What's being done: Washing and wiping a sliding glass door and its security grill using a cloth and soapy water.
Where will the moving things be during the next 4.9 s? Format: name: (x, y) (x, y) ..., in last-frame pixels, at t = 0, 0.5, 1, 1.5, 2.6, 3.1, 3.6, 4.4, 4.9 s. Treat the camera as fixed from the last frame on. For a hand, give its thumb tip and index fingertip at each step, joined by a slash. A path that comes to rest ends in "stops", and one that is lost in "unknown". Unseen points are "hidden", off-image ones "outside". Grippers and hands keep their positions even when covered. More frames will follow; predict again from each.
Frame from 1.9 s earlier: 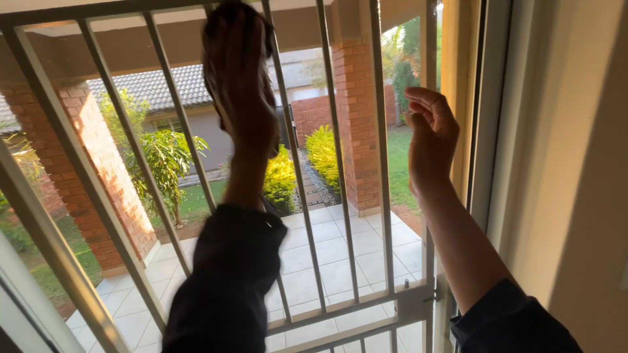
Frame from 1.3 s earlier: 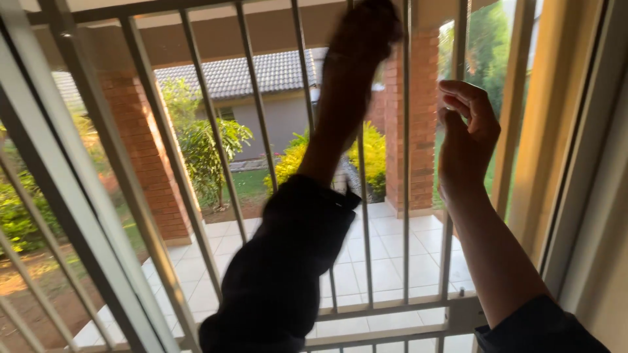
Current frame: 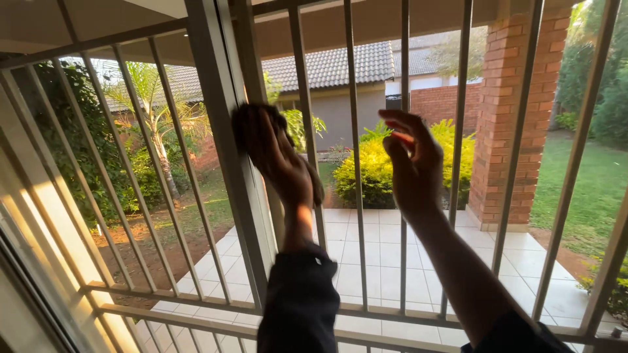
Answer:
dark brown cleaning cloth: (273, 145) (263, 152) (372, 172) (302, 101) (513, 156) (471, 160) outside outside outside
left hand: (281, 134)/(264, 110) (294, 141)/(283, 121) (400, 172)/(405, 158) (331, 87)/(315, 63) (544, 179)/(565, 156) (484, 161)/(514, 141) outside outside outside
right hand: (389, 140)/(385, 114) (354, 151)/(350, 129) (428, 160)/(427, 136) (453, 170)/(454, 145) (570, 209)/(582, 185) outside outside outside outside

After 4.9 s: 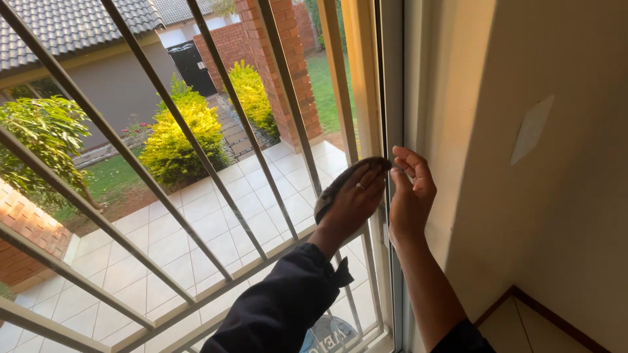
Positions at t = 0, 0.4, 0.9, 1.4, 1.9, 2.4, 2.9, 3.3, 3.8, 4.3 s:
dark brown cleaning cloth: (350, 186) (318, 80) (358, 101) (325, 156) (34, 267) (199, 202) outside outside outside outside
left hand: (373, 195)/(382, 179) (348, 79)/(361, 64) (381, 103)/(394, 77) (345, 157)/(355, 136) (100, 231)/(89, 207) (222, 203)/(220, 181) outside (24, 298)/outside outside outside
right hand: (395, 171)/(397, 151) (393, 170)/(394, 151) (400, 174)/(402, 155) (367, 179)/(368, 160) (237, 204)/(229, 182) (248, 204)/(244, 182) (141, 251)/(127, 234) (115, 276)/(103, 258) (38, 335)/(20, 319) outside

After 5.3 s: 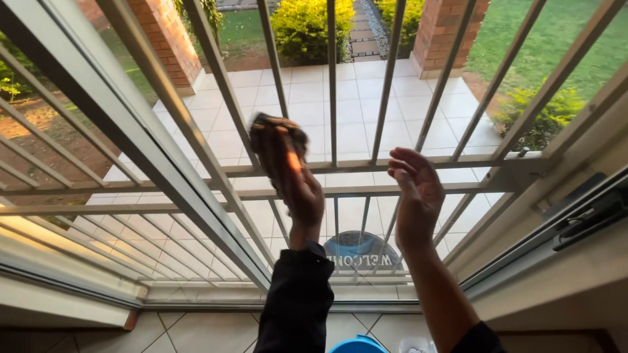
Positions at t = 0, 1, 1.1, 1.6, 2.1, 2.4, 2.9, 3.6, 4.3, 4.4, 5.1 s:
dark brown cleaning cloth: (279, 149) (323, 43) (389, 33) (436, 118) (583, 59) (491, 173) (617, 76) outside (585, 155) outside (577, 213)
left hand: (306, 160)/(297, 132) (356, 54)/(352, 14) (408, 38)/outside (444, 137)/(484, 114) (613, 66)/outside (509, 189)/(544, 177) (622, 90)/outside outside (584, 179)/outside outside (594, 236)/(615, 231)
right hand: (400, 171)/(399, 153) (456, 140)/(460, 119) (472, 143)/(477, 123) (525, 160)/(534, 144) (604, 175)/(618, 160) (604, 191)/(616, 177) (627, 195)/outside outside outside outside outside

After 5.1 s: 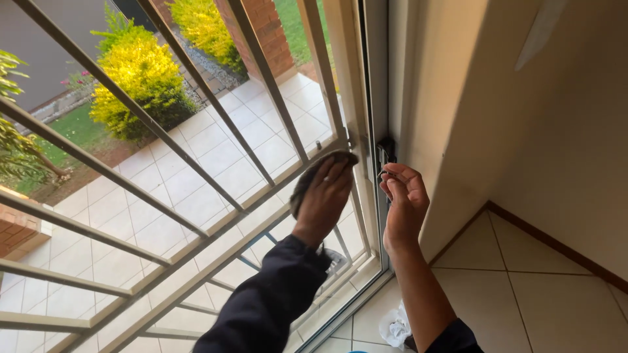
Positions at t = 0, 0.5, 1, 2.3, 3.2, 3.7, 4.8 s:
dark brown cleaning cloth: (322, 180) (324, 90) (307, 196) (305, 145) (344, 148) (362, 200) (356, 208)
left hand: (340, 190)/(350, 178) (343, 97)/(366, 65) (323, 204)/(332, 192) (328, 159)/(340, 133) (359, 162)/(379, 130) (376, 207)/(383, 183) (370, 217)/(378, 201)
right hand: (392, 180)/(392, 169) (387, 180)/(385, 168) (387, 187)/(386, 178) (377, 210)/(376, 200) (392, 219)/(391, 209) (405, 234)/(404, 225) (401, 235)/(400, 226)

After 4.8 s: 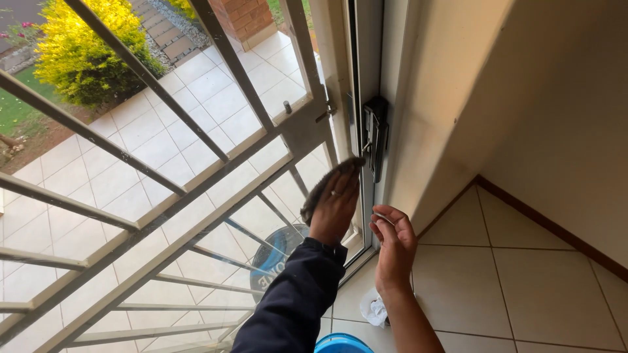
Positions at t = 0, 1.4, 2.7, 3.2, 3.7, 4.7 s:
dark brown cleaning cloth: (331, 188) (88, 220) (52, 316) outside outside outside
left hand: (347, 198)/(356, 179) (114, 241)/(98, 199) (90, 314)/(29, 319) outside outside outside
right hand: (382, 220)/(381, 209) (250, 212)/(245, 199) (161, 266)/(152, 257) (76, 336)/(57, 337) outside (104, 341)/(93, 340)

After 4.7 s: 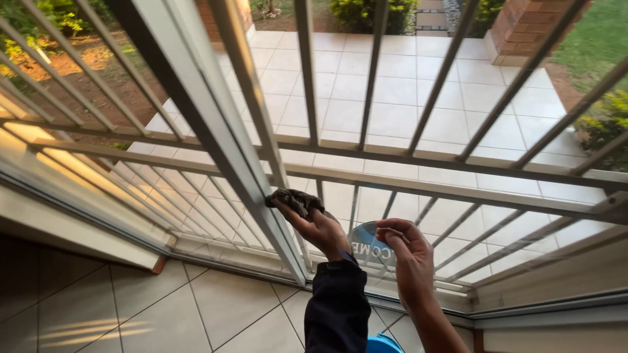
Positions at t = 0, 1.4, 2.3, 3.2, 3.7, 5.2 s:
dark brown cleaning cloth: (296, 203) (438, 194) (411, 138) (586, 233) (583, 288) outside
left hand: (324, 208)/(294, 192) (528, 230)/(509, 198) (452, 174)/(445, 142) (603, 255)/outside (609, 321)/(615, 310) outside
right hand: (389, 235)/(382, 226) (546, 253)/(541, 243) (564, 254)/(536, 238) outside outside outside

